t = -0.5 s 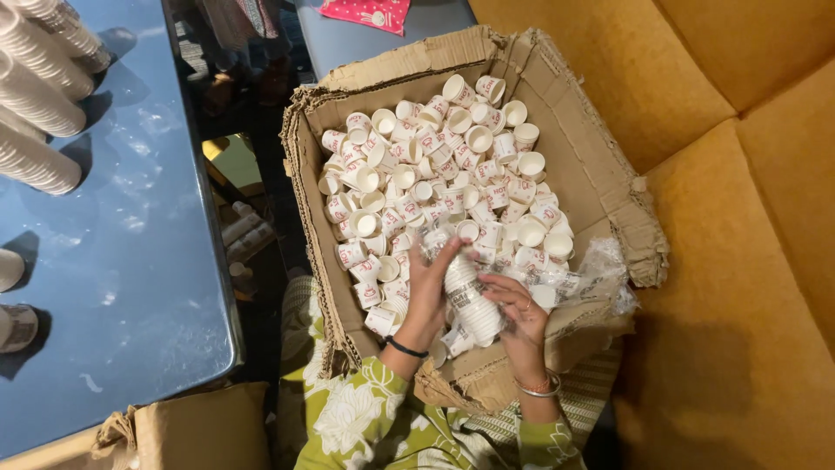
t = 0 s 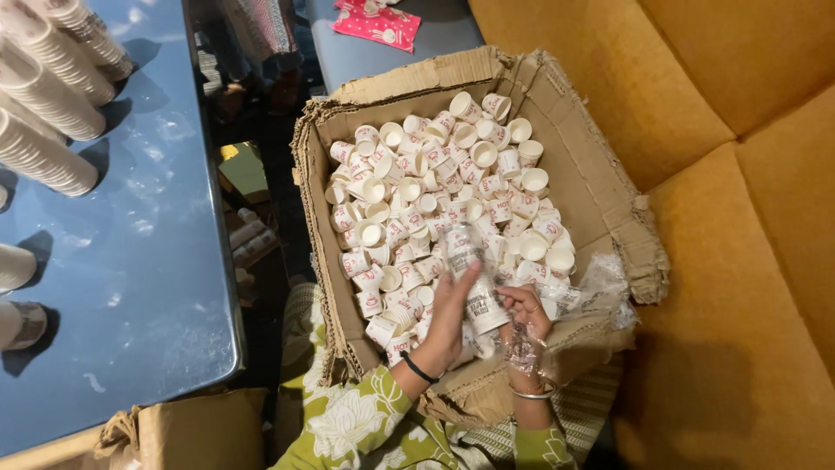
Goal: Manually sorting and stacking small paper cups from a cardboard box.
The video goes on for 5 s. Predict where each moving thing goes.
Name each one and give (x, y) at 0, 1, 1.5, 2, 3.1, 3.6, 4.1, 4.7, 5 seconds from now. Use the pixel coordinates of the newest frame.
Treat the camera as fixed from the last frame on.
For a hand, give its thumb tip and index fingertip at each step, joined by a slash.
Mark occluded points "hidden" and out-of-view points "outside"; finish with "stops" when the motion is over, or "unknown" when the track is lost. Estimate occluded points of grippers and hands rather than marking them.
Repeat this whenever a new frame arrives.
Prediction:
plastic-wrapped stack of paper cups: (472, 278) (437, 261) (486, 256) (443, 245) (65, 235) (41, 191) (26, 193) stops
left hand: (477, 267)/(472, 262) (442, 247)/(437, 241) (511, 285)/(493, 260) (486, 272)/(461, 256) (142, 269)/(58, 271) (127, 224)/(52, 224) (182, 194)/(169, 203) (387, 209)/(353, 194) (402, 214)/(387, 208)
right hand: (497, 307)/(500, 292) (483, 322)/(475, 298) (503, 315)/(509, 302) (506, 300)/(502, 286) (413, 358)/(413, 332) (420, 360)/(417, 327) (491, 275)/(492, 247) (420, 243)/(420, 208) (415, 236)/(420, 209)

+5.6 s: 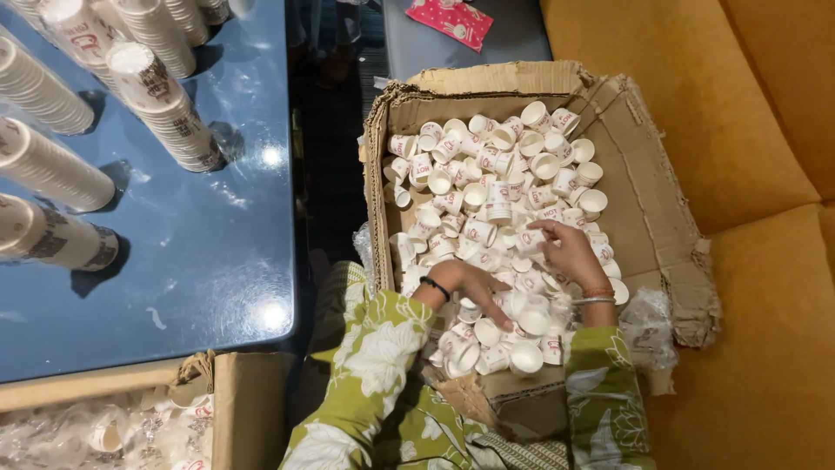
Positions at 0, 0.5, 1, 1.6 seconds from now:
small white paper cup with red print: (531, 240) (496, 254) (497, 241) (482, 250)
left hand: (505, 317)/(500, 285) (501, 283)/(503, 228) (497, 263)/(497, 201) (480, 270)/(487, 231)
right hand: (536, 254)/(526, 231) (506, 266)/(505, 244) (521, 244)/(523, 237) (518, 244)/(521, 242)

